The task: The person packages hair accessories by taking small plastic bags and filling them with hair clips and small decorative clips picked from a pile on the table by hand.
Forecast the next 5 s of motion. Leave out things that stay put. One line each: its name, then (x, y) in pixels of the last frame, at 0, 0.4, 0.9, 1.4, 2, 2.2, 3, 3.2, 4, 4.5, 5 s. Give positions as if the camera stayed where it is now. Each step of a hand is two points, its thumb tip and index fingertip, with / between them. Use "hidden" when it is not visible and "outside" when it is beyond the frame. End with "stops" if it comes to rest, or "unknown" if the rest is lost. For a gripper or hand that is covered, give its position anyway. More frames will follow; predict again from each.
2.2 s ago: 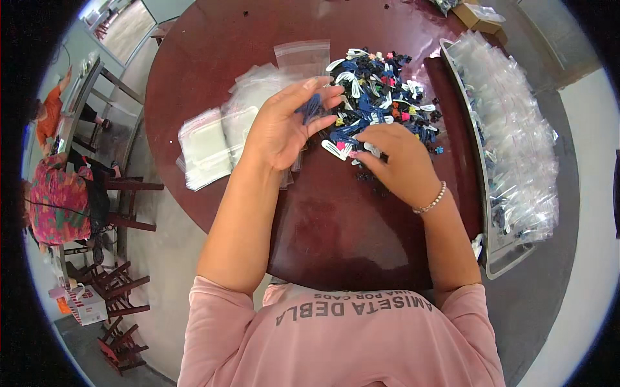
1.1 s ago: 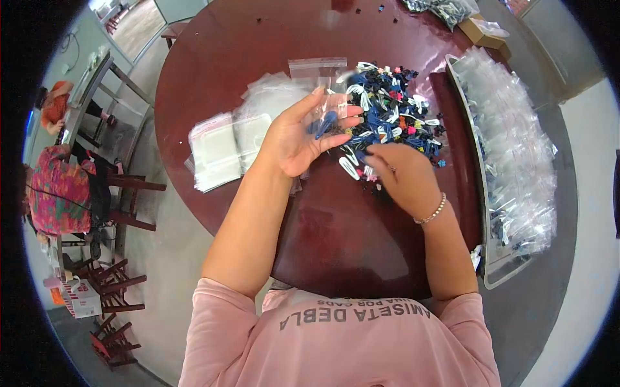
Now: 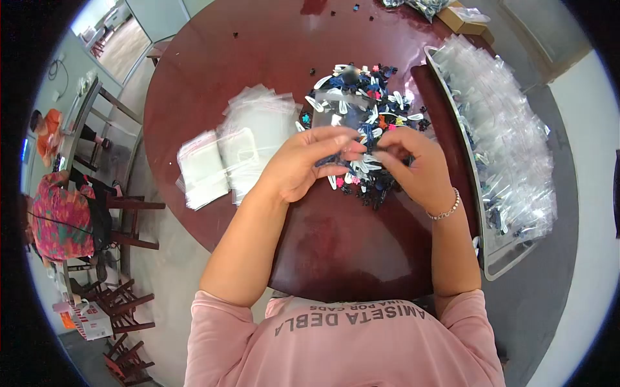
small clear plastic bag: (339, 124) (372, 141) (435, 136) (508, 207) hidden hidden hidden hidden hidden hidden hidden
small clear plastic bag: hidden hidden hidden hidden hidden hidden (303, 136) (355, 139) (337, 149) (351, 145) (361, 144)
left hand: (342, 135)/(353, 135) (366, 172)/(373, 158) (368, 166)/(376, 157) (364, 164)/(374, 156) (338, 134)/(346, 132) (276, 100)/(300, 109) (267, 99)/(285, 109) (317, 112)/(332, 148) (336, 133)/(340, 137) (347, 155)/(345, 154) (354, 162)/(342, 134)
right hand: (381, 157)/(384, 149) (376, 152)/(386, 117) (450, 134)/(446, 135) (519, 207)/(519, 205) (493, 200)/(501, 190) (397, 207)/(398, 198) (335, 142)/(330, 137) (384, 127)/(384, 123) (361, 148)/(347, 130) (363, 138)/(357, 123) (380, 129)/(381, 130)

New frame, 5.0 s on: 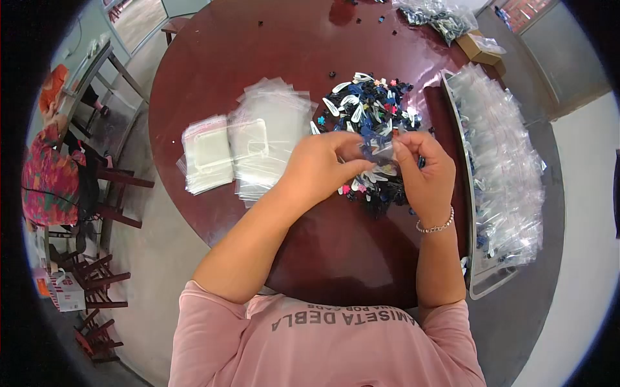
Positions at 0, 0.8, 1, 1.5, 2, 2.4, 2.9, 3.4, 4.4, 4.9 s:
small clear plastic bag: (378, 155) (378, 160) (371, 155) (373, 159) (366, 143) (365, 135) (370, 140) (377, 157) (376, 152) (378, 150)
left hand: (367, 171)/(359, 142) (362, 171)/(373, 121) (355, 167)/(370, 133) (368, 181)/(384, 142) (373, 169)/(376, 151) (373, 167)/(375, 150) (376, 173)/(379, 155) (382, 187)/(387, 172) (378, 161)/(386, 163) (377, 164)/(384, 165)
right hand: (399, 144)/(399, 145) (394, 153)/(373, 149) (381, 183)/(361, 163) (369, 181)/(373, 179) (422, 142)/(426, 133) (429, 148)/(438, 137) (438, 139)/(440, 133) (389, 151)/(390, 136) (428, 165)/(432, 156) (432, 171)/(435, 165)

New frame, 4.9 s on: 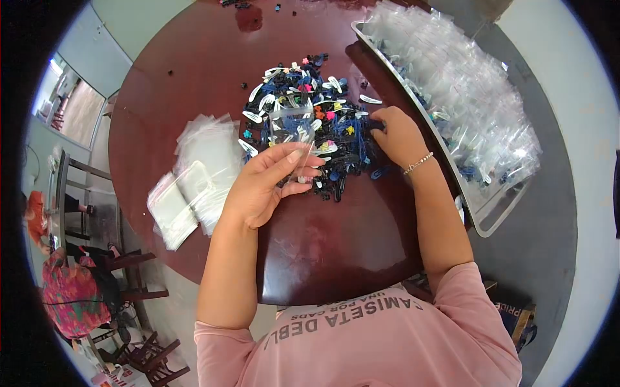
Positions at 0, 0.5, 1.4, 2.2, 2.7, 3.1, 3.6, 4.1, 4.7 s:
small clear plastic bag: (293, 138) (294, 141) (318, 164) (454, 108) hidden hidden hidden hidden hidden
small clear plastic bag: hidden hidden hidden hidden hidden hidden hidden (212, 131) (291, 150)
small clear plastic bag: hidden hidden hidden hidden hidden hidden hidden (171, 158) (265, 174)
small clear plastic bag: hidden hidden hidden hidden hidden hidden hidden (173, 162) (271, 180)
left hand: (295, 153)/(309, 148) (296, 152)/(309, 149) (315, 171)/(332, 167) (307, 161)/(322, 154) (299, 155)/(310, 154) (306, 181)/(290, 199) (311, 192)/(290, 210) (282, 161)/(274, 179) (285, 150)/(285, 155)
right hand: (376, 126)/(378, 119) (370, 139)/(375, 132) (325, 148)/(317, 138) (466, 99)/(469, 99) (453, 111)/(457, 100) (273, 169)/(270, 162) (211, 147)/(219, 117) (218, 124)/(227, 122) (296, 139)/(297, 125)

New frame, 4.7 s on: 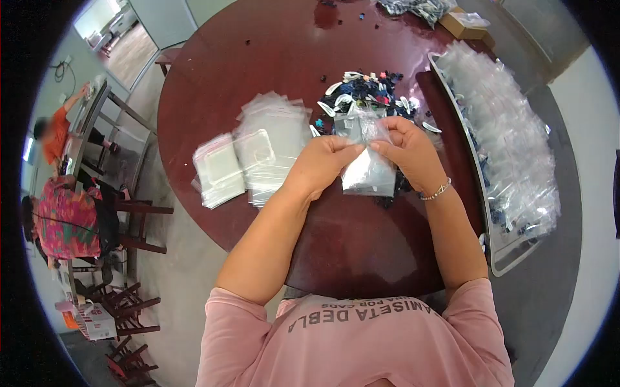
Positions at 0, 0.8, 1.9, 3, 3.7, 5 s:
small clear plastic bag: (365, 150) (385, 161) (391, 153) (384, 164) (392, 157) (379, 169)
small clear plastic bag: (368, 160) (370, 183) (398, 260) stops
small clear plastic bag: (368, 166) (369, 190) (370, 267) stops
left hand: (361, 148)/(357, 152) (370, 173)/(370, 166) (379, 188)/(369, 174) (374, 172)/(371, 174) (380, 185)/(376, 128) (374, 189)/(383, 158)
right hand: (373, 142)/(376, 130) (399, 141)/(390, 137) (411, 137)/(400, 133) (393, 158)/(392, 138) (406, 150)/(405, 155) (378, 190)/(373, 178)

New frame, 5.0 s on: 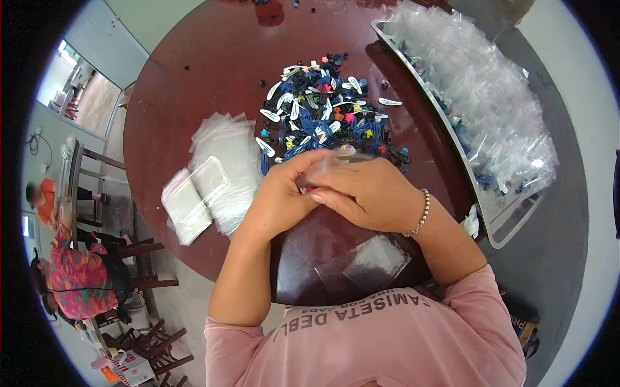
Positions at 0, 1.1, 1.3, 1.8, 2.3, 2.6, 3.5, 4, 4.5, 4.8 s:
small clear plastic bag: (325, 171) (320, 147) (323, 145) (326, 150) (315, 142) (319, 144) (300, 135) (310, 136) stops
left hand: (327, 193)/(329, 156) (325, 181)/(320, 161) (326, 180)/(321, 161) (330, 183)/(322, 164) (324, 173)/(317, 157) (325, 175)/(319, 159) (316, 163)/(311, 151) stops
right hand: (325, 197)/(317, 185) (390, 141)/(387, 126) (390, 138)/(387, 126) (352, 151)/(348, 131) (392, 152)/(390, 144) (388, 146)/(386, 138) (383, 146)/(381, 137) (374, 141)/(371, 135) (351, 144)/(348, 137) (349, 149)/(349, 142)

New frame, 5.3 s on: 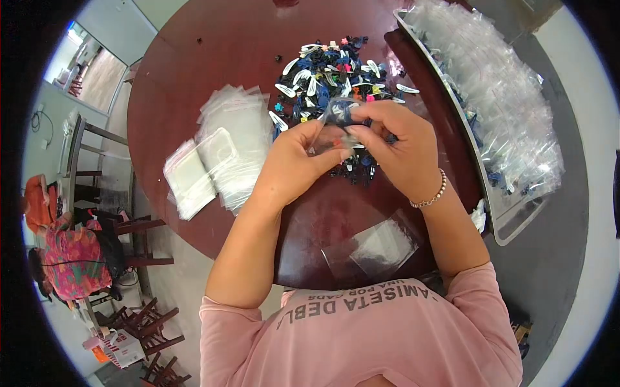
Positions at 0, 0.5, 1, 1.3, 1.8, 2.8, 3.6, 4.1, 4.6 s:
small clear plastic bag: (337, 129) (338, 128) (472, 75) (477, 106) (477, 106) (477, 106) (477, 106) hidden hidden
small clear plastic bag: (386, 247) (386, 247) (386, 247) (386, 247) (386, 247) (379, 233) (346, 142) (351, 153) (351, 156)
left hand: (344, 151)/(340, 137) (326, 120)/(351, 133) (340, 134)/(346, 124) (382, 285)/(418, 261) outside (387, 198)/(382, 167) (342, 144)/(348, 145) (345, 153)/(344, 148) (346, 158)/(347, 153)
right hand: (363, 128)/(361, 112) (361, 121)/(356, 108) (486, 71)/(487, 75) (491, 97)/(506, 87) (424, 159)/(428, 137) (398, 204)/(399, 191) (363, 133)/(359, 112) (360, 146)/(363, 138) (363, 144)/(356, 138)

